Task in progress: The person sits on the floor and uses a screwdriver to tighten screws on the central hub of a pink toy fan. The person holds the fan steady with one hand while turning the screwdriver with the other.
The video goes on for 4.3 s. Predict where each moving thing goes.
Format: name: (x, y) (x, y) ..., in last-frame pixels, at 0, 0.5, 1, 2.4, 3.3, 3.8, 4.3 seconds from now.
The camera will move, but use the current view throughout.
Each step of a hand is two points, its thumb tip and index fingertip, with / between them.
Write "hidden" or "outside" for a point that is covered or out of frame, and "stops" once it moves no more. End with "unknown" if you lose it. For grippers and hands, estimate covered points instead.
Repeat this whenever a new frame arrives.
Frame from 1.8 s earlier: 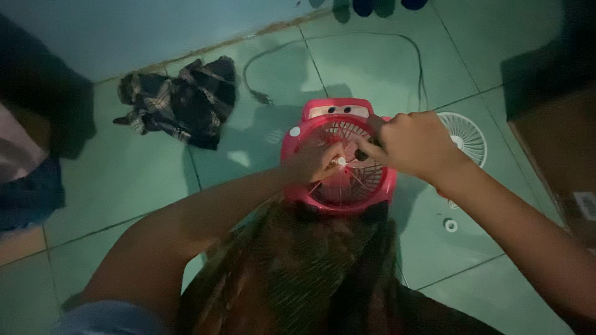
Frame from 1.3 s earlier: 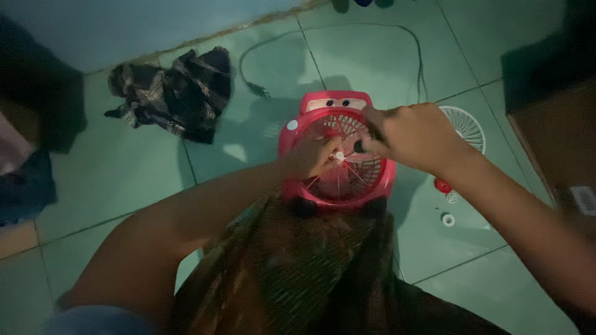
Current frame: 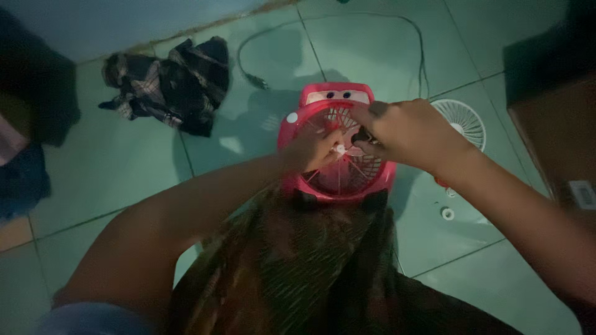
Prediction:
black and orange screwdriver: (367, 136) (365, 132) (367, 127) (362, 134) (368, 141) (378, 134) (380, 146)
left hand: (337, 158)/(337, 144) (336, 157)/(339, 138) (337, 156)/(346, 131) (337, 154)/(344, 138) (335, 153)/(343, 137) (329, 152)/(337, 137) (328, 153)/(336, 136)
right hand: (363, 148)/(356, 113) (360, 134)/(358, 105) (361, 122)/(378, 102) (363, 149)/(361, 114) (362, 143)/(394, 132) (386, 134)/(402, 118) (383, 135)/(395, 131)

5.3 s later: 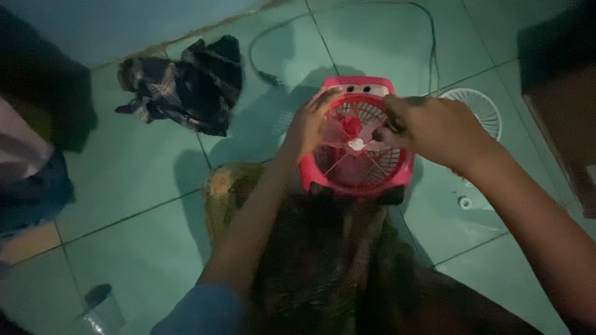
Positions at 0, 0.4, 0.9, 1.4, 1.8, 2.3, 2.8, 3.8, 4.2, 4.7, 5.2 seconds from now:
black and orange screwdriver: (389, 127) (396, 123) (380, 126) (386, 133) (381, 125) (379, 137) (374, 125) (385, 119) (387, 133) (374, 133) (375, 138)
left hand: (328, 119)/(340, 91) (323, 133)/(319, 100) (312, 132)/(299, 108) (304, 132)/(291, 108) (304, 137)/(294, 114) (305, 134)/(298, 117) (305, 132)/(298, 116) (303, 137)/(298, 120) (306, 137)/(295, 119) (305, 135)/(286, 114) (304, 135)/(289, 109)
right hand: (383, 132)/(394, 111) (387, 122)/(393, 107) (373, 134)/(399, 112) (396, 138)/(398, 129) (391, 127)/(410, 108) (382, 136)/(391, 122) (391, 127)/(390, 118) (407, 121)/(402, 110) (373, 132)/(406, 114) (370, 144)/(384, 118) (366, 144)/(382, 140)

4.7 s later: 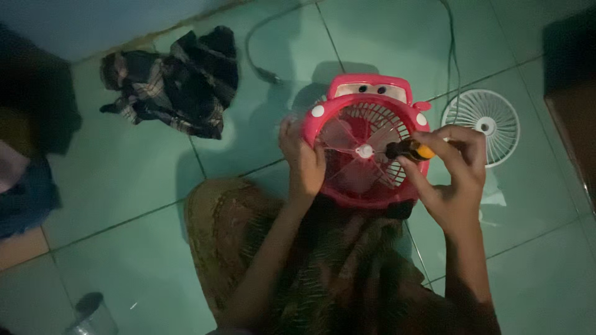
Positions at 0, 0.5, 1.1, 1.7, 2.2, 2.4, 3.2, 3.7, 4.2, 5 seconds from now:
black and orange screwdriver: (405, 150) (406, 155) (411, 151) (394, 151) (383, 139) (391, 143) (395, 142) (396, 140) stops
right hand: (399, 160)/(418, 135) (395, 161)/(415, 158) (402, 148)/(448, 140) (410, 159)/(402, 141) (379, 152)/(389, 117) (396, 152)/(396, 124) (394, 149)/(401, 130) (390, 146)/(408, 118) (411, 141)/(410, 127) (419, 147)/(405, 135)

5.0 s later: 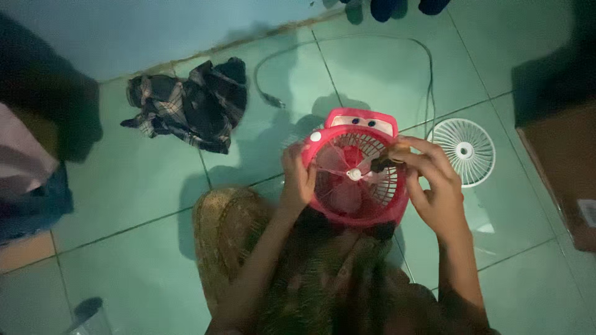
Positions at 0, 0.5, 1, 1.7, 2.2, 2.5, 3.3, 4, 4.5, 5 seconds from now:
black and orange screwdriver: (388, 159) (393, 167) (385, 162) (383, 167) (392, 165) (393, 164) (387, 164) (375, 165) (383, 159) (385, 166)
right hand: (408, 169)/(396, 158) (388, 164)/(415, 151) (386, 167)/(390, 147) (369, 170)/(380, 155) (382, 173)/(394, 148) (382, 172)/(390, 146) (384, 153)/(403, 146) (374, 172)/(373, 153) (393, 165)/(390, 152) (376, 167)/(390, 158)

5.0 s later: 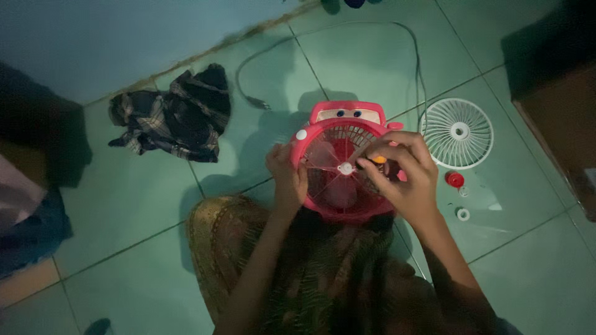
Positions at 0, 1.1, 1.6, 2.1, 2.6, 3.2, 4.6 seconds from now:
black and orange screwdriver: (372, 161) (368, 157) (383, 168) (377, 164) (368, 156) (374, 154) (377, 167)
left hand: (300, 162)/(296, 143) (304, 164)/(284, 145) (304, 164)/(293, 144) (303, 163)/(294, 142) (302, 161)/(291, 143) (302, 162)/(289, 144) (303, 164)/(283, 145)
right hand: (363, 163)/(376, 152) (367, 166)/(368, 148) (375, 157)/(401, 170) (368, 161)/(396, 152) (374, 163)/(377, 144) (388, 154)/(380, 136) (364, 166)/(392, 150)

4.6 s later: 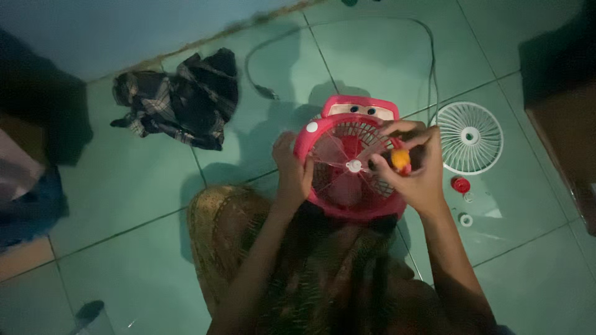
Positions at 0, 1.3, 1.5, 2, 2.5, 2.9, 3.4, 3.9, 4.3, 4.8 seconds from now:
black and orange screwdriver: (387, 161) (386, 149) (389, 153) (380, 149) (391, 156) (394, 155) (392, 149) (383, 154) (390, 153) (387, 144)
left hand: (309, 156)/(291, 135) (310, 155)/(295, 134) (311, 156)/(305, 135) (310, 156)/(309, 134) (311, 153)/(299, 131) (314, 154)/(298, 132) (361, 158)/(349, 127) (365, 165)/(360, 147) (365, 165)/(357, 142) (363, 163)/(356, 147)
right hand: (374, 159)/(404, 144) (408, 148)/(387, 130) (387, 155)/(402, 135) (396, 147)/(379, 135) (380, 149)/(400, 141) (385, 147)/(396, 149) (385, 140)/(394, 139) (386, 167)/(391, 142) (375, 155)/(414, 140) (398, 143)/(383, 128)

